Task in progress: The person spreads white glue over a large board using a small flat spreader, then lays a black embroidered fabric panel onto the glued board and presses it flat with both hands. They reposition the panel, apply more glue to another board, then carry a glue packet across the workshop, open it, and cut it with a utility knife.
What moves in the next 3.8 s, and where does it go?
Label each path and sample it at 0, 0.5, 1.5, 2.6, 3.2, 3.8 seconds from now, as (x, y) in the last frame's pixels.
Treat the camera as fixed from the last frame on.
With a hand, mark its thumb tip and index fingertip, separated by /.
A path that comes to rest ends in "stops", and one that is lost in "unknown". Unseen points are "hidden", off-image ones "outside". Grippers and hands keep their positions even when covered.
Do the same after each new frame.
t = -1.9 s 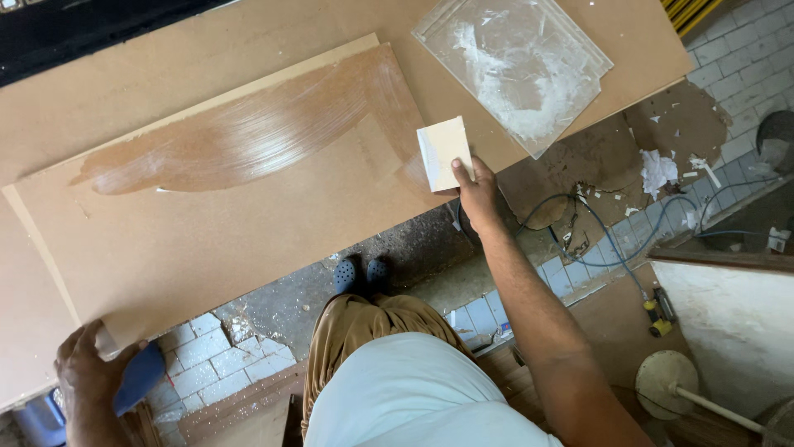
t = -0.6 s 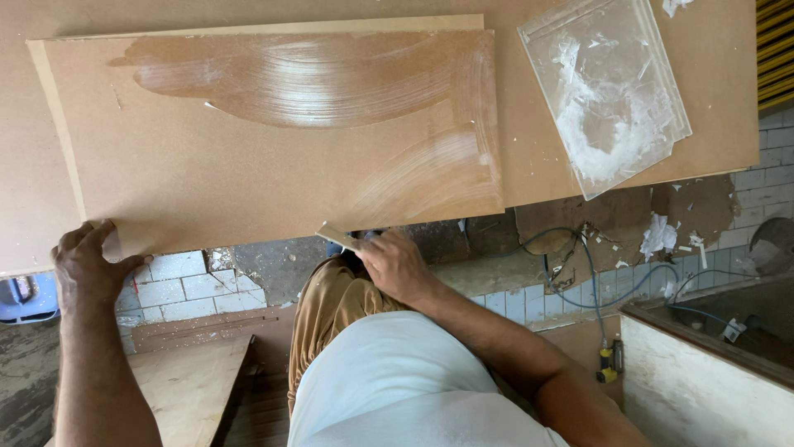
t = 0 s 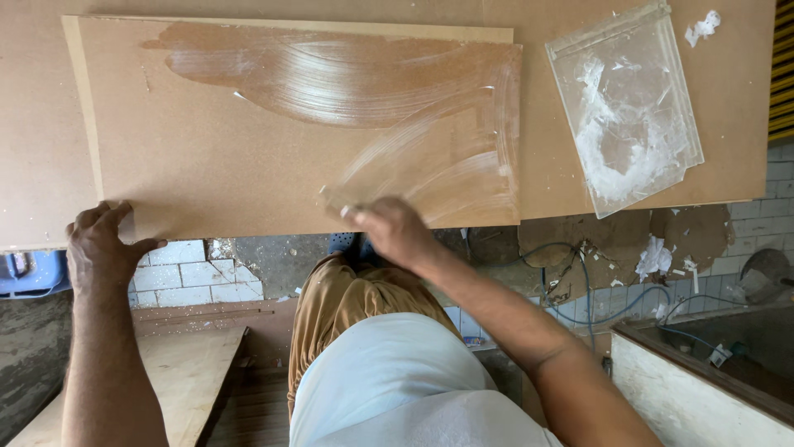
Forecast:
small flat tan glue spreader: (340, 205) (377, 174) (322, 201) (635, 219) outside outside
left hand: (166, 246)/(127, 202) (163, 247)/(127, 205) (163, 250)/(126, 208) (298, 158)/(289, 147) outside outside
right hand: (362, 205)/(363, 205) (399, 188)/(398, 176) (337, 210)/(337, 198) (631, 231)/(624, 225) outside outside

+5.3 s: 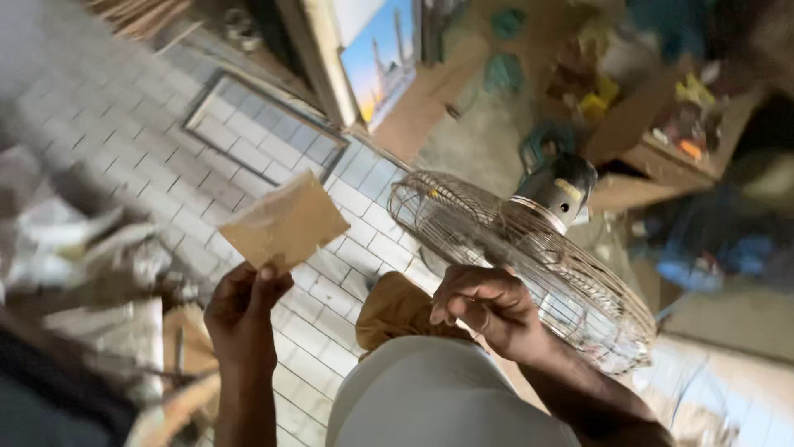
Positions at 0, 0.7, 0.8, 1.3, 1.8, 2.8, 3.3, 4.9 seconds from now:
small flat tan glue spreader: (284, 225) outside outside outside outside outside outside outside
blue cloth cover: hidden hidden hidden (663, 36) (663, 36) (661, 32) outside outside
white cardboard box: hidden hidden hidden hidden (647, 29) (647, 29) (647, 29) (630, 54)
left hand: (265, 276)/(263, 267) outside outside outside outside outside outside outside
right hand: (448, 315)/(441, 308) (437, 117)/(435, 115) (448, 108)/(446, 109) (545, 56)/(545, 62) outside outside/(709, 19) outside outside/(680, 5)

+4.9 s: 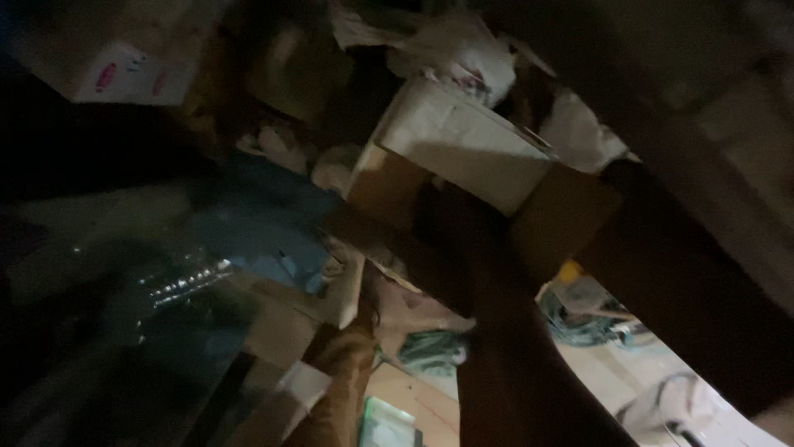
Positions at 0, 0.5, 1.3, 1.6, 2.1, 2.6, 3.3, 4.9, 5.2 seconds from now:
small flat tan glue spreader: (293, 395) (285, 364) outside outside outside outside outside outside outside
white cardboard box: (453, 199) (494, 291) (381, 248) (381, 248) hidden hidden hidden hidden hidden
left hand: (296, 404)/(287, 401) outside/(290, 430) outside outside outside outside outside outside unknown
right hand: (399, 184)/(425, 173) (541, 322)/(560, 316) outside outside outside outside outside outside outside

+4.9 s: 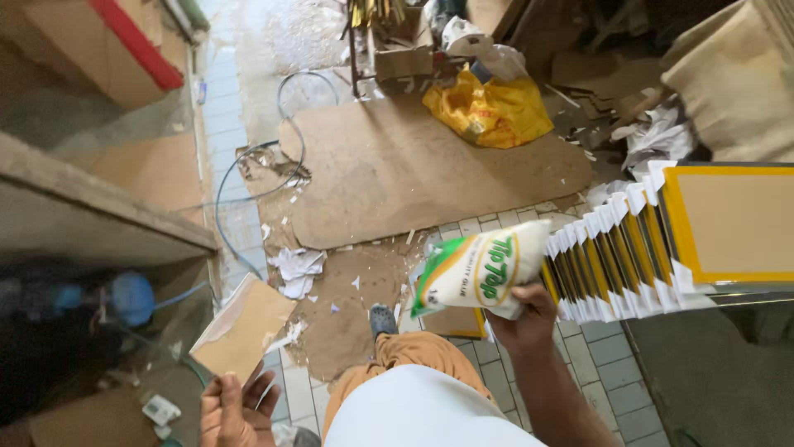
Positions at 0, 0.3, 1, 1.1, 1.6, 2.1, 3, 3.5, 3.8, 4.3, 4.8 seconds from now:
small flat tan glue spreader: (243, 328) (317, 200) outside outside outside stops
green and white glue packet: (481, 268) (445, 114) outside outside outside outside outside outside outside outside outside
right hand: (514, 293)/(506, 263) (482, 128)/(468, 105) outside outside outside outside outside outside outside outside outside

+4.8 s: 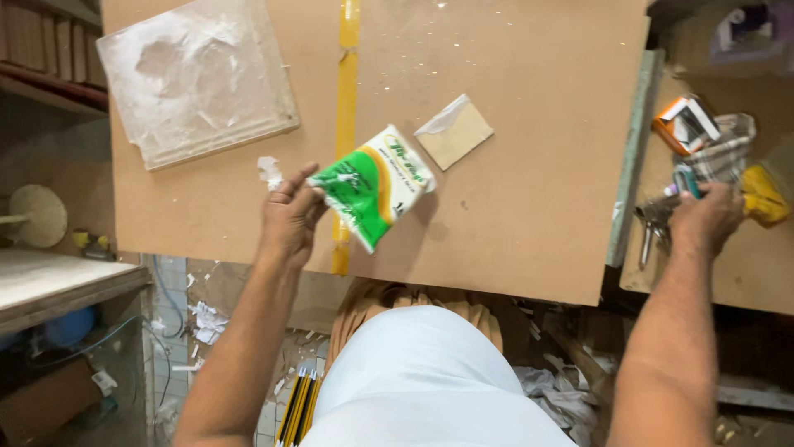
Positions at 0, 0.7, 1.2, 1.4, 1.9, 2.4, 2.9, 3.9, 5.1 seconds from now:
teal and red utility knife: (689, 184) (400, 236) (345, 223) (349, 225) (355, 225) (358, 229) (349, 245) (344, 237) (470, 216)
left hand: (320, 191)/(316, 170) (336, 203)/(340, 201) (339, 202)/(343, 203) (338, 202)/(341, 203) (342, 202)/(341, 203) (338, 203)/(337, 205) (329, 202)/(330, 203) (322, 208)/(323, 207) (114, 310)/(118, 314)
right hand: (682, 187)/(701, 179) (394, 252)/(404, 225) (337, 242)/(338, 216) (339, 242)/(339, 217) (351, 251)/(348, 225) (352, 253)/(348, 226) (342, 268)/(340, 243) (347, 264)/(335, 236) (410, 155)/(416, 163)

